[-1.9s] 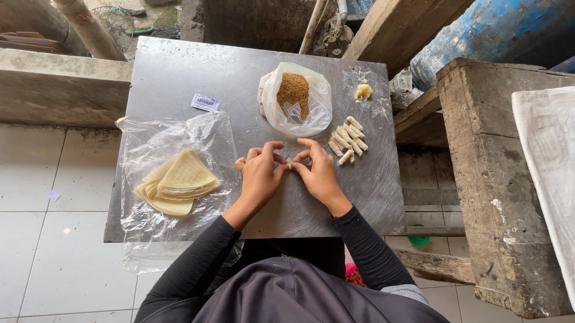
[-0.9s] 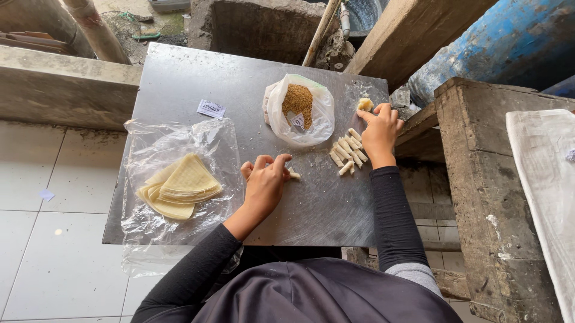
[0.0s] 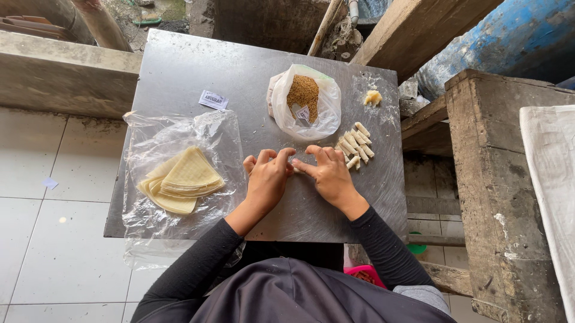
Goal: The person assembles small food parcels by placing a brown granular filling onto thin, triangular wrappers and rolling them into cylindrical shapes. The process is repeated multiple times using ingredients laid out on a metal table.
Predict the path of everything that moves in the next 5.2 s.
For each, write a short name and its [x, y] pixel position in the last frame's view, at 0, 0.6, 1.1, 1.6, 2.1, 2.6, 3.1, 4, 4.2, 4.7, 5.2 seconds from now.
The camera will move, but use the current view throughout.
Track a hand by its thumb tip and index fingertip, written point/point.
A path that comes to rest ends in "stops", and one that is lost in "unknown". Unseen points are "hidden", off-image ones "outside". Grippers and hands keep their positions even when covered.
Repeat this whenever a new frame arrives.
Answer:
small filled pastry roll: [295, 169] [295, 169] [295, 158] [297, 153] [303, 152] [308, 154] [309, 152] [330, 150] hidden hidden hidden
left hand: [289, 168]/[292, 153] [290, 168]/[292, 152] [293, 155]/[277, 128] [289, 155]/[283, 134] [299, 153]/[283, 132] [301, 156]/[283, 131] [301, 156]/[284, 130] [295, 161]/[284, 136] [231, 157]/[224, 138] [206, 179]/[202, 162] [209, 178]/[202, 158]
right hand: [309, 169]/[294, 162] [299, 170]/[301, 152] [298, 152]/[303, 134] [310, 161]/[307, 144] [305, 160]/[303, 145] [308, 157]/[314, 149] [307, 160]/[309, 155] [335, 154]/[345, 144] [373, 135]/[382, 124] [367, 132]/[373, 120] [384, 121]/[379, 105]

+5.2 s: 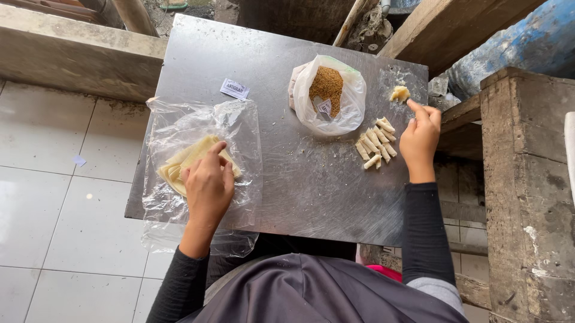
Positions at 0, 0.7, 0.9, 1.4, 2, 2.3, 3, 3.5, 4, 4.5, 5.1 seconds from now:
thin triangular pastry wrapper: hidden hidden [179, 172] [185, 168] [321, 171] [314, 170] stops
left hand: [229, 165]/[223, 144] [211, 159]/[193, 145] [203, 164]/[181, 149] [190, 157]/[187, 149] [304, 165]/[301, 149] [299, 166]/[293, 149] [297, 166]/[293, 149] [297, 166]/[294, 148] [299, 169]/[294, 150] stops
right hand: [413, 120]/[409, 102] [418, 115]/[405, 106] [419, 113]/[410, 102] [418, 119]/[403, 108] [400, 130]/[396, 121] [340, 163]/[323, 150] [332, 159]/[317, 146] [325, 161]/[314, 149] [329, 119]/[335, 96] [333, 97]/[334, 85] [334, 100]/[338, 90]

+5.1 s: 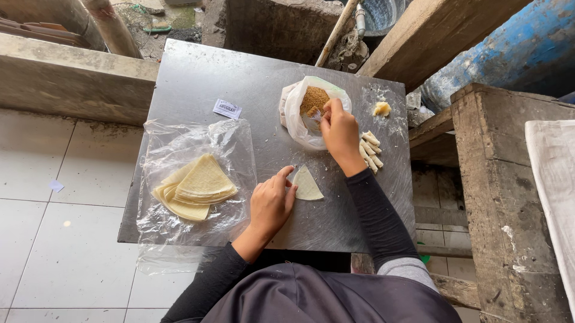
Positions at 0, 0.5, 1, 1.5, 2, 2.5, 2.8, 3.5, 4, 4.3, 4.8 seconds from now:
small printed paper scoop: [317, 116] [315, 182] [316, 186] [317, 189] [317, 193] [329, 120] [320, 126] stops
left hand: [293, 187]/[290, 168] [289, 181]/[287, 166] [288, 183]/[287, 167] [288, 185]/[288, 167] [296, 188]/[294, 169] [300, 191]/[301, 172] [300, 190]/[302, 172] [301, 191]/[302, 172] [289, 199]/[305, 177] [295, 196]/[305, 174] [297, 197]/[306, 174]
right hand: [324, 117]/[327, 108] [325, 181]/[324, 172] [309, 183]/[305, 175] [308, 184]/[303, 172] [326, 183]/[320, 172] [336, 123]/[338, 110] [329, 150]/[337, 139] [310, 195]/[318, 179] [307, 195]/[313, 178] [305, 202]/[317, 174] [306, 197]/[315, 171]

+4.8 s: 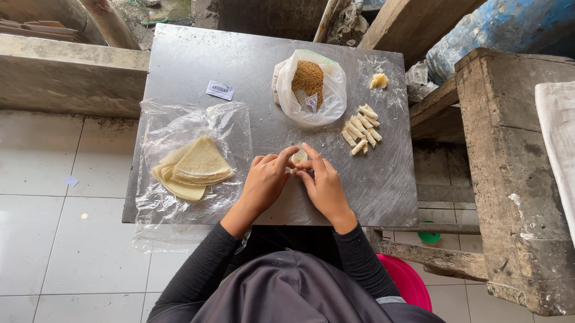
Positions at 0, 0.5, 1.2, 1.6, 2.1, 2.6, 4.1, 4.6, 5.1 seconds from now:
left hand: [289, 173]/[295, 148] [293, 173]/[296, 150] [295, 170]/[296, 151] [293, 168]/[297, 152] [292, 167]/[290, 141] [295, 168]/[299, 150] [290, 159]/[290, 143] [288, 157]/[283, 138] [286, 156]/[281, 137]
right hand: [298, 172]/[304, 144] [300, 173]/[308, 141] [299, 171]/[307, 143] [302, 171]/[305, 148] [300, 166]/[303, 133] [302, 168]/[303, 144] [299, 161]/[303, 136] [315, 156]/[292, 149] [310, 154]/[297, 141]

